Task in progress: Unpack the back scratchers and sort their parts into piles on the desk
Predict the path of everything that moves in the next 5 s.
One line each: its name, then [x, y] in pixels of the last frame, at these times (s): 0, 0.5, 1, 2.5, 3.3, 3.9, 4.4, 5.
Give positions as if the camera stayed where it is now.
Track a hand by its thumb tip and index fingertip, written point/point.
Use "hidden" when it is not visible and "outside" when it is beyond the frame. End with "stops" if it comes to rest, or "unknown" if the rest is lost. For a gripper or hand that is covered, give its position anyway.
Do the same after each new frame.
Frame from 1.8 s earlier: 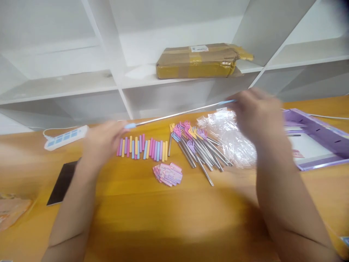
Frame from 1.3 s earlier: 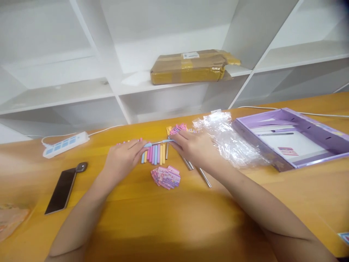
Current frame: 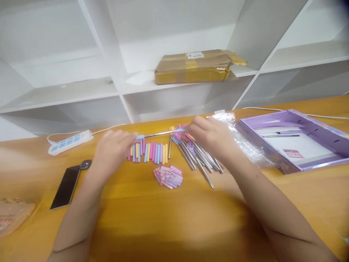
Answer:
blue telescopic back scratcher: [158, 134] [185, 107] [188, 103] [157, 145] [154, 137] [169, 147] [167, 145] [178, 152]
clear plastic sleeve: hidden hidden hidden hidden [252, 115] [160, 139] [162, 148] [120, 139]
left hand: [134, 139]/[133, 138] [94, 125]/[93, 124] [93, 124]/[92, 125] [153, 149]/[151, 146] [146, 147]/[154, 141] [173, 166]/[174, 165] [175, 168]/[169, 174] [113, 127]/[114, 135]
right hand: [194, 126]/[190, 132] [281, 94]/[286, 87] [288, 94]/[297, 76] unknown

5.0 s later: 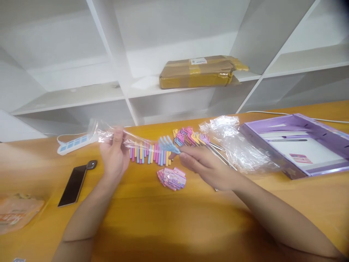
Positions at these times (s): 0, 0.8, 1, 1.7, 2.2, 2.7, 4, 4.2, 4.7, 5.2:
blue telescopic back scratcher: [183, 154] [177, 155] [176, 156] [177, 156] [160, 143] [152, 149] [148, 139] [152, 137] stops
clear plastic sleeve: [128, 140] [125, 136] [130, 139] [133, 147] [144, 141] [128, 140] [145, 136] [148, 133] [144, 132] [144, 131]
left hand: [122, 128]/[122, 136] [131, 131]/[133, 136] [137, 132]/[138, 138] [159, 146]/[159, 148] [136, 132]/[135, 135] [159, 146]/[160, 150] [164, 149]/[161, 147] [164, 150]/[168, 151] [173, 163]/[170, 155] [172, 164]/[170, 159]
right hand: [180, 154]/[180, 166] [177, 156]/[168, 135] [176, 158]/[168, 135] [175, 159]/[167, 136] [182, 150]/[175, 148] [174, 160]/[167, 143] [175, 163]/[174, 164] [170, 160]/[171, 159] [169, 157]/[168, 153] [169, 159]/[174, 169]

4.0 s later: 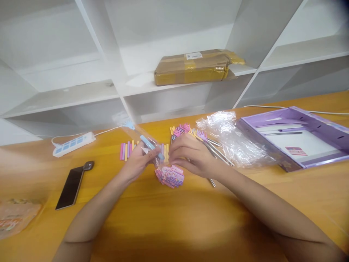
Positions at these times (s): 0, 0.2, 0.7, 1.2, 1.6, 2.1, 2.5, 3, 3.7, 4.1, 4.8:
blue telescopic back scratcher: [143, 138] [148, 136] [146, 138] [147, 138] [152, 138] [152, 175] [157, 194] [162, 206] [161, 216] [163, 214] [162, 211]
clear plastic sleeve: [141, 135] [143, 132] [140, 131] [139, 130] [145, 128] [151, 170] [158, 198] [164, 212] stops
pink label card: hidden hidden hidden hidden hidden hidden [172, 176] [173, 172] [160, 174] [169, 158] [165, 158]
left hand: [160, 148]/[157, 146] [161, 149]/[164, 149] [169, 162]/[167, 153] [168, 163]/[166, 157] [165, 166]/[166, 160] [151, 143]/[151, 141] [154, 159]/[152, 157] [158, 165]/[156, 160] [152, 167]/[160, 162] [161, 178]/[160, 166] [158, 176]/[162, 161]
right hand: [171, 162]/[170, 163] [166, 159]/[167, 158] [165, 155]/[165, 151] [165, 158]/[171, 167] [169, 159]/[171, 173] [159, 199]/[165, 208] [172, 185]/[176, 181] [176, 173]/[179, 173] [166, 174]/[162, 175] [170, 160]/[170, 157] [169, 160]/[169, 156]

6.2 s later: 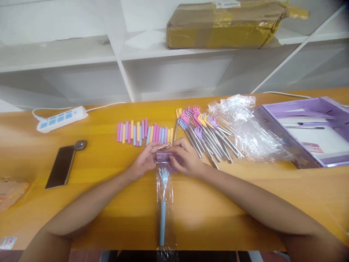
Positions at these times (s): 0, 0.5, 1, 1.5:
blue telescopic back scratcher: [164, 204] [165, 203] [163, 202] [162, 194]
clear plastic sleeve: [165, 204] [166, 203] [164, 202] [163, 195]
pink label card: [164, 156] [167, 156] [164, 155] [158, 149]
left hand: [158, 164]/[164, 145] [165, 167]/[163, 148] [166, 163]/[167, 155] [157, 149]/[160, 149]
right hand: [171, 157]/[165, 150] [172, 150]/[169, 143] [168, 164]/[164, 161] [164, 167]/[172, 164]

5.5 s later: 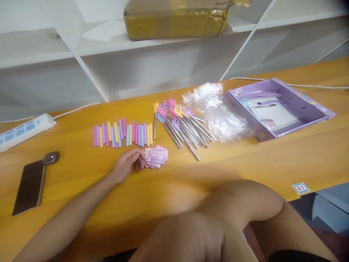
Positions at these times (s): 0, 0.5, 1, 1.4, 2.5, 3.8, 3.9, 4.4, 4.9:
pink handle grip: [95, 136] [95, 136] [95, 136] [95, 135] [85, 133] [130, 149] [121, 139] [88, 121] [59, 128]
metal scratcher rod with pink claw: hidden hidden hidden [176, 125] [178, 100] [197, 130] [202, 118] [173, 82] [155, 98]
left hand: [139, 154]/[143, 160] [139, 154]/[143, 161] [104, 138]/[110, 140] [95, 135]/[90, 132] [88, 134]/[89, 133] [134, 152]/[146, 142] [127, 141]/[140, 133] [98, 122]/[111, 111] [78, 123]/[82, 117]

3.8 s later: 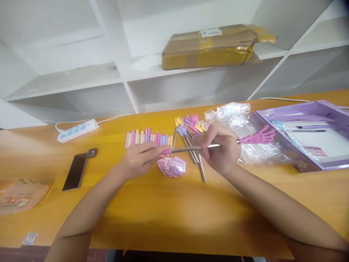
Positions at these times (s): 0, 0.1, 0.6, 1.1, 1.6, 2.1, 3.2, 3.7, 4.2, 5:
pink handle grip: [158, 152] [155, 143] [135, 128] [120, 130] [109, 136] [114, 138] [135, 143] [139, 146] [145, 142] [127, 121]
metal scratcher rod with pink claw: [218, 145] [223, 136] [200, 107] [185, 116] [176, 124] [178, 127] [174, 139] [174, 142] [178, 137] [173, 113]
left hand: [161, 155]/[173, 148] [159, 146]/[170, 140] [143, 129]/[151, 123] [131, 129]/[134, 125] [127, 133]/[122, 133] [132, 135]/[126, 136] [153, 142]/[147, 141] [158, 149]/[148, 144] [160, 146]/[154, 140] [138, 121]/[138, 120]
right hand: [211, 129]/[206, 148] [215, 114]/[209, 136] [217, 90]/[202, 97] [223, 103]/[210, 95] [223, 113]/[209, 117] [209, 121]/[212, 125] [190, 133]/[203, 141] [185, 138]/[197, 143] [190, 139]/[205, 140] [200, 111]/[193, 109]

